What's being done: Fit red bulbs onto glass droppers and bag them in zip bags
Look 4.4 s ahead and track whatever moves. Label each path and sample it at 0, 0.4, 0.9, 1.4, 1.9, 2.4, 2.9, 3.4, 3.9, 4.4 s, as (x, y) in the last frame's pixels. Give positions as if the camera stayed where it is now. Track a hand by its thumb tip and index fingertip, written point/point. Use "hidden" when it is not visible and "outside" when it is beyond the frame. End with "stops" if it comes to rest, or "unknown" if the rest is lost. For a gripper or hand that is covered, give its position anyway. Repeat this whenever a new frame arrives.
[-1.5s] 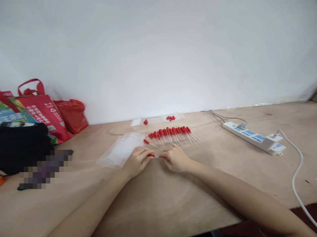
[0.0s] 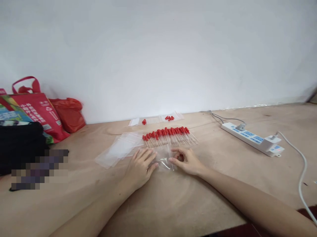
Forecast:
clear zip bag: (161, 160) (160, 160) (160, 160) (160, 160) (160, 164) (159, 167) (162, 168) (163, 168) (162, 166) (164, 166)
glass dropper with red bulb: hidden hidden hidden hidden hidden hidden hidden hidden (183, 133) (183, 147)
left hand: (156, 164)/(158, 155) (155, 164)/(157, 155) (154, 164)/(156, 156) (155, 164)/(157, 156) (156, 168)/(157, 155) (152, 173)/(153, 157) (154, 178)/(157, 160) (153, 178)/(157, 162) (155, 175)/(156, 163) (152, 179)/(156, 162)
right hand: (170, 160)/(171, 153) (174, 159)/(170, 152) (174, 157)/(169, 156) (173, 161)/(168, 161) (169, 177)/(163, 173) (174, 184)/(162, 170) (179, 171)/(180, 174) (167, 137)/(168, 135) (181, 134)/(182, 127) (179, 146)/(186, 138)

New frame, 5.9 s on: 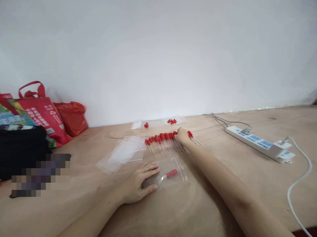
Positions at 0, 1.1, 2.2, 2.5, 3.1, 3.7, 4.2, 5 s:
glass dropper with red bulb: (178, 137) (181, 159) (166, 172) stops
glass dropper with red bulb: hidden hidden (178, 138) (176, 137) (188, 151) (174, 160) (164, 168) (164, 168)
right hand: (176, 136)/(177, 133) (186, 150)/(189, 148) (176, 139)/(176, 136) (177, 138)/(176, 132) (186, 148)/(190, 144) (175, 157)/(180, 156) (182, 151)/(183, 152) (189, 134)/(191, 125)

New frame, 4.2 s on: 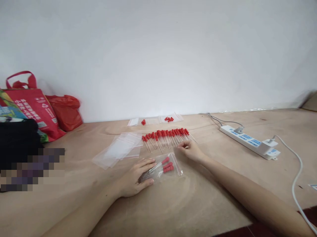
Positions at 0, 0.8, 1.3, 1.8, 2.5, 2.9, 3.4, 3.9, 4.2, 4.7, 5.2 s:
glass dropper with red bulb: hidden (186, 132) (182, 147) (178, 153) (165, 166) (162, 166) (162, 166) (162, 166) (162, 166) hidden hidden
glass dropper with red bulb: hidden hidden hidden hidden hidden hidden (181, 136) (181, 137) (187, 142) (182, 148) (182, 151)
right hand: (178, 148)/(178, 149) (185, 132)/(187, 124) (181, 144)/(187, 140) (179, 148)/(185, 148) (172, 162)/(175, 162) (174, 161)/(172, 161) (177, 137)/(177, 136) (178, 134)/(178, 136) (184, 141)/(188, 131) (180, 146)/(188, 141) (181, 148)/(189, 145)

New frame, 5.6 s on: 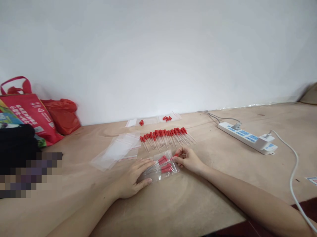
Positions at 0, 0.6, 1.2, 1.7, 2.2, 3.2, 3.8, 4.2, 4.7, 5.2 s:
clear zip bag: (159, 167) (160, 168) (161, 167) (163, 167) (166, 164) (209, 137) (205, 136) stops
clear zip bag: hidden hidden hidden hidden (125, 145) (127, 144) (154, 163) (155, 163) (158, 163) (154, 164)
glass dropper with red bulb: (170, 159) (162, 165) hidden hidden hidden hidden hidden hidden hidden hidden
glass dropper with red bulb: hidden hidden hidden hidden hidden hidden (189, 130) (181, 144) (174, 149) (166, 161)
left hand: (151, 180)/(157, 163) (151, 180)/(157, 163) (151, 180)/(156, 163) (151, 181)/(160, 169) (147, 170)/(154, 158) (125, 150)/(127, 144) (154, 178)/(159, 166) (150, 174)/(154, 162) (153, 175)/(158, 162) (154, 176)/(158, 163)
right hand: (172, 157)/(178, 154) (169, 163)/(170, 162) (171, 157)/(170, 158) (168, 158)/(171, 161) (171, 150)/(175, 150) (195, 134)/(193, 131) (186, 131)/(190, 121) (178, 143)/(185, 133) (175, 145)/(178, 144) (170, 162)/(173, 158)

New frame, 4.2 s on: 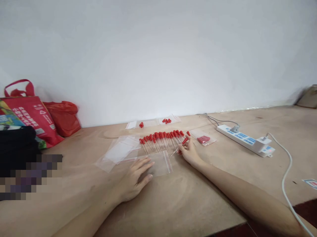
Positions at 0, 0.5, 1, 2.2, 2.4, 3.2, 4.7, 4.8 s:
clear zip bag: (155, 165) (158, 164) (154, 165) (162, 167) stops
glass dropper with red bulb: (180, 146) (174, 151) (165, 163) (165, 170) stops
glass dropper with red bulb: (191, 137) (191, 137) (191, 137) (190, 138) (188, 140) (173, 156) (164, 168) (164, 168)
left hand: (149, 176)/(154, 163) (153, 177)/(157, 164) (153, 178)/(158, 165) (152, 181)/(159, 173) (151, 181)/(159, 173) (152, 179)/(159, 168) unknown
right hand: (177, 145)/(184, 135) (174, 147)/(178, 146) (170, 164)/(172, 159) (190, 137)/(190, 135) unknown

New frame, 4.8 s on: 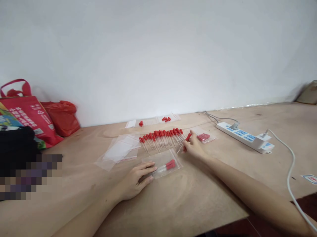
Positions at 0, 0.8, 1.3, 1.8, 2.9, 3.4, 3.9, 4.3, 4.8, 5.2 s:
glass dropper with red bulb: (184, 143) (169, 156) (163, 165) stops
glass dropper with red bulb: hidden hidden (184, 137) hidden (165, 161) (162, 162) stops
glass dropper with red bulb: hidden hidden hidden hidden hidden (184, 138) (184, 142) (180, 144) (167, 154) (161, 160)
left hand: (152, 177)/(159, 169) (152, 177)/(157, 162) (151, 178)/(159, 169) (150, 179)/(159, 170) (152, 177)/(159, 163) (151, 178)/(158, 168) stops
right hand: (183, 143)/(189, 131) (172, 153)/(175, 151) (185, 137)/(184, 135) unknown

